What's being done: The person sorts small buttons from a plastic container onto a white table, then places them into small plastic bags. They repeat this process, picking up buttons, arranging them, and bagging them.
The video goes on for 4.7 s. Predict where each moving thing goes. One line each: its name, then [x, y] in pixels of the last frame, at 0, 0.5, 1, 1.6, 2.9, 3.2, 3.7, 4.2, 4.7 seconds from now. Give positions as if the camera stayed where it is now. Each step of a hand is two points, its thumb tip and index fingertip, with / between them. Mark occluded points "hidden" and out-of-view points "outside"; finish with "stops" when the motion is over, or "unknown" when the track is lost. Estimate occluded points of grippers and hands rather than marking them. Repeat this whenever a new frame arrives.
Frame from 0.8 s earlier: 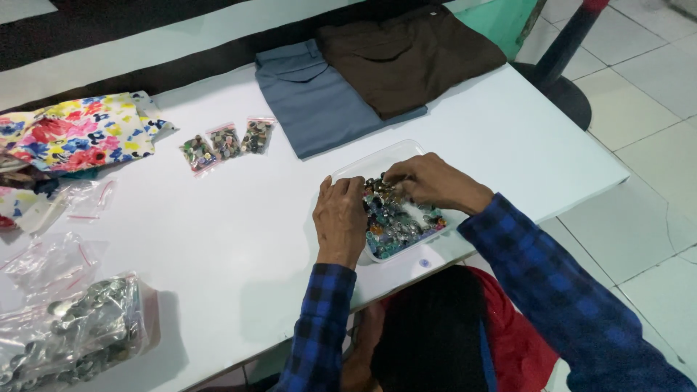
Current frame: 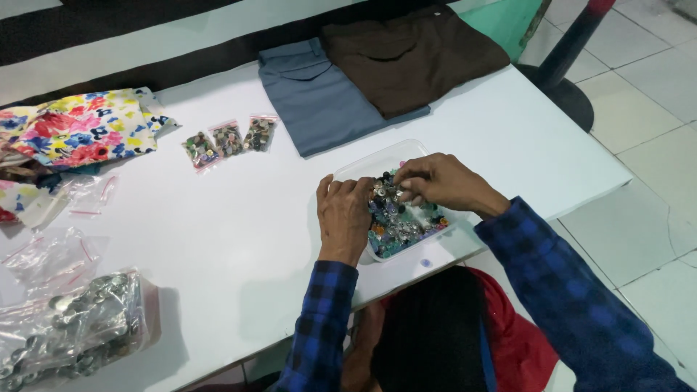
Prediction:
small dark round button: hidden hidden [329, 196] [266, 266] stops
small dark round button: hidden [393, 177] [334, 194] [270, 263] stops
left hand: [365, 193]/[371, 186] [373, 188]/[377, 186] [325, 203]/[326, 201] [262, 273]/[262, 269] [266, 278]/[250, 260] [255, 277]/[244, 263] [373, 214]/[377, 204] [384, 201]/[386, 189] [373, 196]/[373, 194]
right hand: [404, 184]/[392, 182] [401, 180]/[387, 172] [345, 194]/[331, 191] [272, 263]/[267, 258] [275, 271]/[272, 248] [290, 291]/[284, 271] [404, 195]/[396, 187] [395, 196]/[386, 185] [408, 198]/[401, 194]

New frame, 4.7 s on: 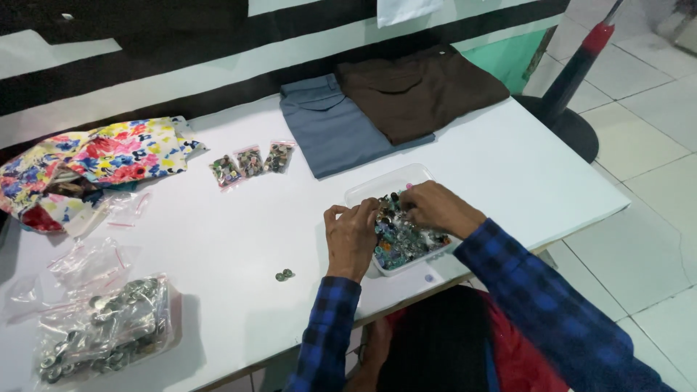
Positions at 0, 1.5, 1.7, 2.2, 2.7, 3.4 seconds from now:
small metallic button: hidden hidden hidden hidden [403, 211] [386, 206]
right hand: [409, 213]/[404, 210] [408, 217]/[400, 212] [406, 217]/[400, 209] [413, 225]/[404, 218] [405, 209]/[396, 211] [392, 209]/[382, 208]

